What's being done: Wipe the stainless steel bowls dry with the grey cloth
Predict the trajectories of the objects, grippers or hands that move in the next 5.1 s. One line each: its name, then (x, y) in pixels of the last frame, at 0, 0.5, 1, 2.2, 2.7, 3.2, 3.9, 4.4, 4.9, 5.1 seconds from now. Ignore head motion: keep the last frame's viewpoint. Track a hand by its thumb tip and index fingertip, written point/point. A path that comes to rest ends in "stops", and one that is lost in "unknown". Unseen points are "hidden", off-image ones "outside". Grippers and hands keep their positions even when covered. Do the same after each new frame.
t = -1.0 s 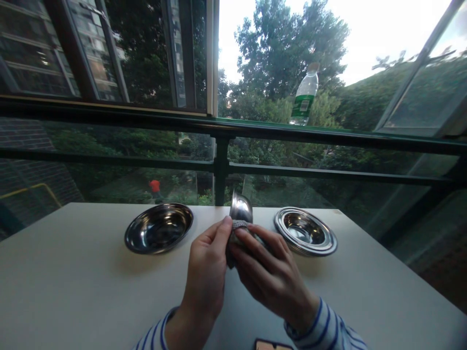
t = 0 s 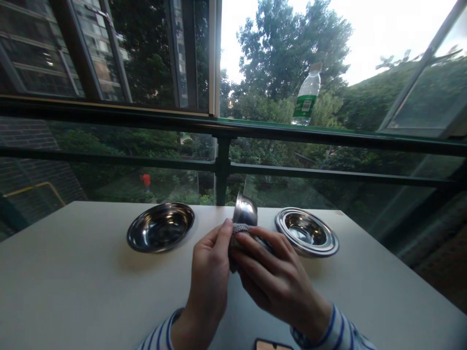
small stainless steel bowl: (242, 231) (249, 234) (245, 235) (249, 238) (252, 244) (252, 243) (250, 243) (253, 244) stops
grey cloth: (241, 234) (247, 233) (242, 236) (249, 234) (259, 232) (254, 238) (254, 235) (259, 231) (253, 236) (261, 231)
left hand: (235, 222)/(247, 231) (240, 224)/(251, 226) (239, 225)/(251, 231) (242, 225)/(251, 234) (245, 227)/(253, 244) (246, 228)/(250, 245) (245, 225)/(251, 238) (249, 227)/(254, 241) (249, 228)/(254, 237) (250, 228)/(255, 243)
right hand: (247, 265)/(233, 251) (251, 261)/(240, 241) (249, 268)/(237, 253) (255, 258)/(242, 241) (266, 246)/(257, 230) (264, 254)/(252, 241) (262, 254)/(250, 240) (267, 248)/(256, 231) (263, 257)/(250, 243) (267, 249)/(256, 232)

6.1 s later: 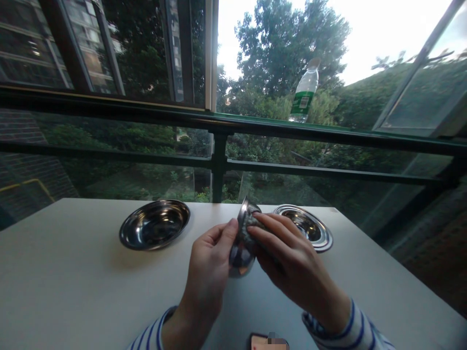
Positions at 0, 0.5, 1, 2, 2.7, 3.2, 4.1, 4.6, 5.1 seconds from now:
small stainless steel bowl: (244, 239) (239, 235) (226, 231) (229, 233) (230, 234) (233, 237) (256, 244) (253, 240) (255, 236)
grey cloth: (251, 228) (237, 239) (231, 245) (241, 231) (246, 233) (236, 237) (274, 273) (272, 291) (270, 278)
left hand: (240, 219)/(248, 224) (231, 218)/(240, 226) (219, 212)/(226, 212) (221, 215)/(228, 213) (223, 216)/(229, 214) (228, 218)/(234, 216) (274, 255)/(269, 232) (269, 265)/(263, 241) (265, 250)/(261, 232)
right hand: (258, 249)/(245, 234) (245, 269)/(232, 262) (237, 274)/(227, 272) (249, 258)/(237, 249) (251, 256)/(239, 245) (243, 261)/(233, 252) (267, 293)/(273, 266) outside/(285, 286) (282, 315)/(290, 250)

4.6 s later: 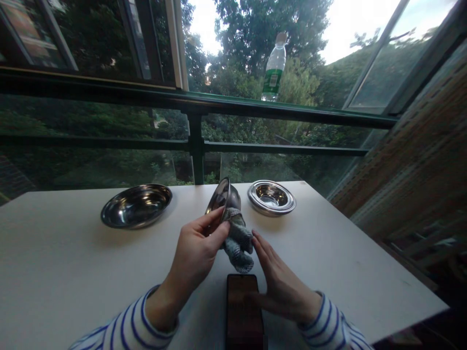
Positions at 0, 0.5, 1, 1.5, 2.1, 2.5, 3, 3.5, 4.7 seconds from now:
small stainless steel bowl: (223, 206) (225, 202) (220, 199) (211, 197) (218, 200) (221, 205) (223, 209) (219, 211) (217, 206)
grey cloth: (238, 240) (237, 232) (222, 197) (210, 204) (220, 199) (226, 200) (242, 194) (230, 196) (235, 195)
left hand: (235, 222)/(233, 207) (232, 212)/(231, 200) (217, 184)/(221, 179) (210, 185)/(216, 185) (216, 188)/(224, 188) (222, 193)/(230, 192) (226, 195)/(233, 204) (220, 192)/(228, 199) (211, 189)/(218, 194)
right hand: (253, 287)/(253, 240) (248, 257)/(253, 210) (228, 212)/(219, 189) (220, 217)/(209, 200) (230, 213)/(219, 197) (234, 211)/(224, 195) (245, 193)/(235, 184) (234, 206)/(225, 192) (239, 202)/(230, 185)

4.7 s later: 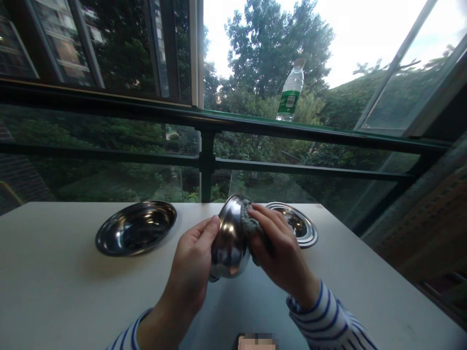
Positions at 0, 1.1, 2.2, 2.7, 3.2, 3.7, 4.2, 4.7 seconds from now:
small stainless steel bowl: (230, 238) (235, 239) (230, 235) (229, 235) (233, 234) (237, 242) (241, 242) (241, 248)
grey cloth: (251, 226) (249, 224) (234, 246) (228, 239) (233, 237) (250, 228) (243, 242) (255, 227)
left hand: (224, 216)/(232, 222) (238, 222)/(241, 241) (225, 217)/(230, 229) (225, 216)/(234, 228) (233, 221)/(240, 230) (239, 226)/(243, 242) (240, 228)/(248, 241) (242, 229)/(244, 253)
right hand: (255, 233)/(246, 213) (253, 240)/(244, 221) (229, 282)/(215, 268) (239, 269)/(224, 251) (246, 264)/(232, 243) (254, 244)/(244, 222) (256, 258)/(240, 241) (262, 240)/(250, 223)

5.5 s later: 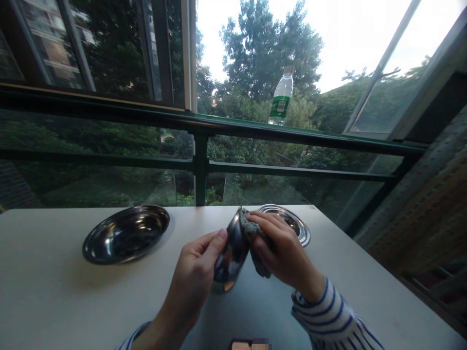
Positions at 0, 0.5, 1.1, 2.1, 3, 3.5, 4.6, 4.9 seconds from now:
small stainless steel bowl: (231, 252) (223, 258) (222, 253) (234, 252) (235, 258) (230, 248) (229, 249) (233, 251)
grey cloth: (252, 233) (241, 243) (238, 240) (245, 241) (247, 241) (238, 241) (248, 239) (253, 233)
left hand: (233, 231)/(233, 254) (225, 228)/(229, 240) (220, 225)/(224, 234) (232, 234)/(233, 259) (234, 236)/(233, 261) (230, 232)/(232, 251) (226, 228)/(231, 249) (231, 232)/(234, 257)
right hand: (254, 240)/(242, 223) (246, 257)/(232, 237) (244, 260)/(231, 241) (254, 253)/(241, 236) (251, 253)/(237, 235) (245, 259)/(233, 242) (251, 248)/(240, 228) (255, 246)/(243, 229)

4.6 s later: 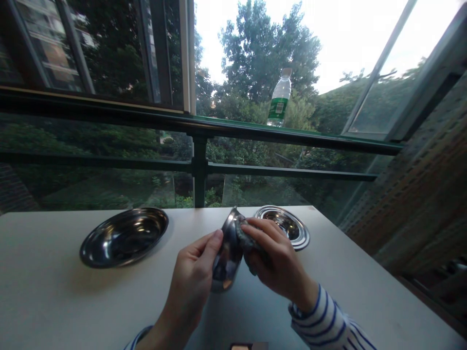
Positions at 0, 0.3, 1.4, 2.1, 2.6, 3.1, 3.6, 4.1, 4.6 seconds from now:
small stainless steel bowl: (228, 251) (232, 253) (236, 261) (226, 257) (228, 256) (223, 257) (225, 257) (222, 251) (232, 251)
grey cloth: (247, 240) (252, 234) (252, 239) (253, 243) (230, 249) (247, 243) (229, 253) (227, 251) (242, 234)
left hand: (226, 229)/(231, 251) (231, 234)/(233, 259) (234, 240)/(238, 260) (222, 230)/(225, 249) (223, 230)/(225, 245) (219, 228)/(223, 242) (226, 232)/(229, 239) (223, 228)/(230, 232) (231, 236)/(239, 251)
right hand: (250, 250)/(239, 230) (254, 248)/(242, 231) (254, 250)/(241, 232) (254, 246)/(243, 226) (241, 274)/(229, 253) (250, 255)/(238, 232) (235, 269)/(229, 233) (232, 276)/(220, 256) (247, 250)/(237, 228)

